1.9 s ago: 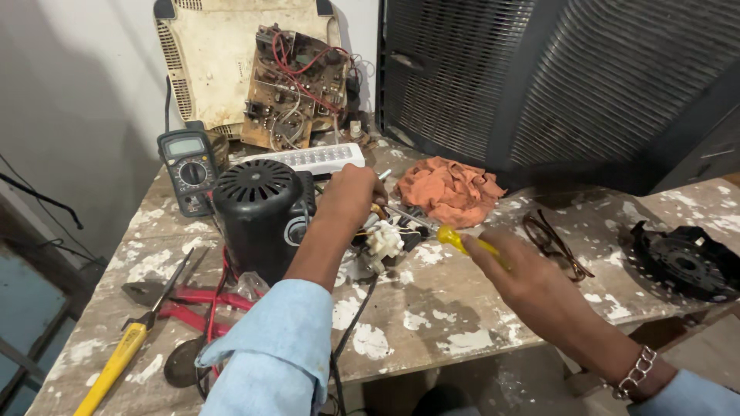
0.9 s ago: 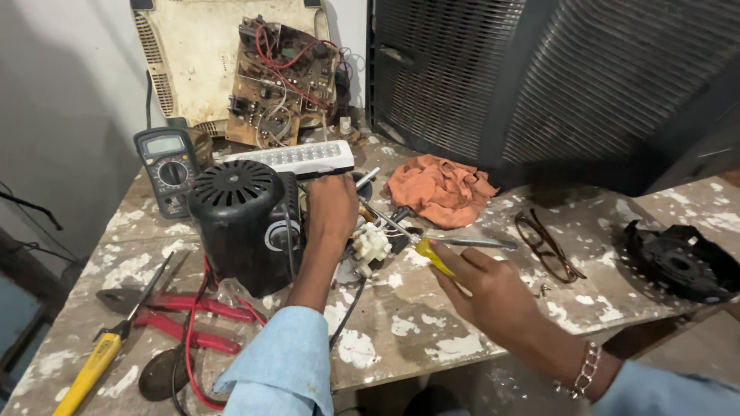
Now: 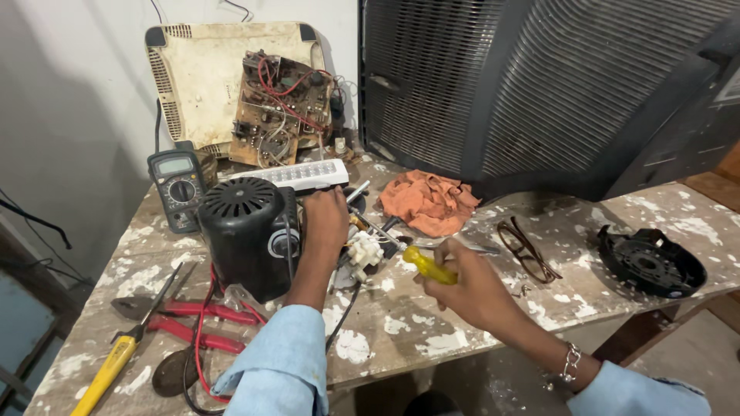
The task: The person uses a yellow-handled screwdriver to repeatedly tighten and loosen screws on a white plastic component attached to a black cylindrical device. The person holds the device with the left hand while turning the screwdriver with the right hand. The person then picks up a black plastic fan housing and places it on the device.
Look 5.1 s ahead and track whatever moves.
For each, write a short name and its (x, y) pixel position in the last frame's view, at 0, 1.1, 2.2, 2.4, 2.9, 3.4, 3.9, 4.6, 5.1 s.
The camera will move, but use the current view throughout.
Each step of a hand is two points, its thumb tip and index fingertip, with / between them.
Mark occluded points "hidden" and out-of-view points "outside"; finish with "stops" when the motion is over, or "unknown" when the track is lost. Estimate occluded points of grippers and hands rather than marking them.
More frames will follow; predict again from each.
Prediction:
yellow-handled screwdriver: (412, 255) (417, 245) (412, 250) (415, 251) (416, 252) (427, 260) (424, 279) (409, 292) (411, 296)
left hand: (341, 187)/(338, 203) (345, 187)/(344, 202) (345, 186)/(343, 204) (346, 188)/(343, 208) (347, 189)/(343, 208) (345, 191)/(337, 201) (401, 288)/(405, 267) (383, 294)/(384, 285) (389, 304)/(383, 291)
right hand: (424, 282)/(440, 269) (427, 260)/(440, 248) (450, 276)/(411, 252) (454, 283)/(419, 252) (430, 261)/(424, 259) (444, 279)/(438, 264) (456, 296)/(440, 265) (435, 303)/(427, 284) (435, 304)/(438, 280)

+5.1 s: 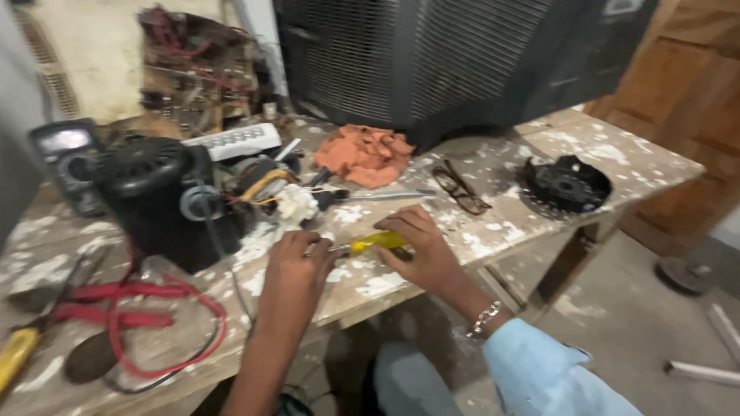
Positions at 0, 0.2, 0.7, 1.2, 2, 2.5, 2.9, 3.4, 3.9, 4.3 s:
left hand: (334, 260)/(326, 247) (348, 255)/(342, 240) (438, 240)/(435, 230) (429, 240)/(435, 232) (427, 241)/(432, 231) (425, 239)/(431, 231) (425, 239)/(430, 231) (424, 240)/(431, 233) (425, 239)/(430, 231) (446, 234)/(443, 214)
right hand: (379, 252)/(379, 228) (380, 244)/(381, 227) (474, 220)/(471, 209) (462, 228)/(463, 216) (459, 230)/(460, 216) (467, 230)/(466, 218) (465, 231)/(464, 216) (471, 229)/(472, 214) (550, 215)/(562, 180) (552, 215)/(560, 199)

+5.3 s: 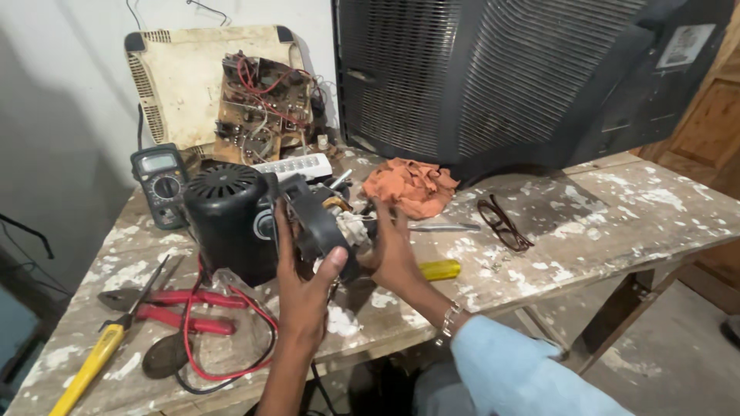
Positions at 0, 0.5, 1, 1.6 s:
round black plastic fan housing: (320, 229) (315, 236) (306, 236) (305, 215)
motor assembly with white plastic component: (345, 215) (341, 216) (332, 202) (335, 167)
black cylindrical vented casing: (234, 225) (234, 225) (234, 225) (216, 212)
left hand: (344, 251)/(280, 198) (338, 263)/(287, 211) (328, 256)/(276, 203) (330, 247)/(274, 183)
right hand: (355, 253)/(377, 195) (335, 244)/(353, 202) (331, 226)/(340, 191) (324, 176)/(333, 147)

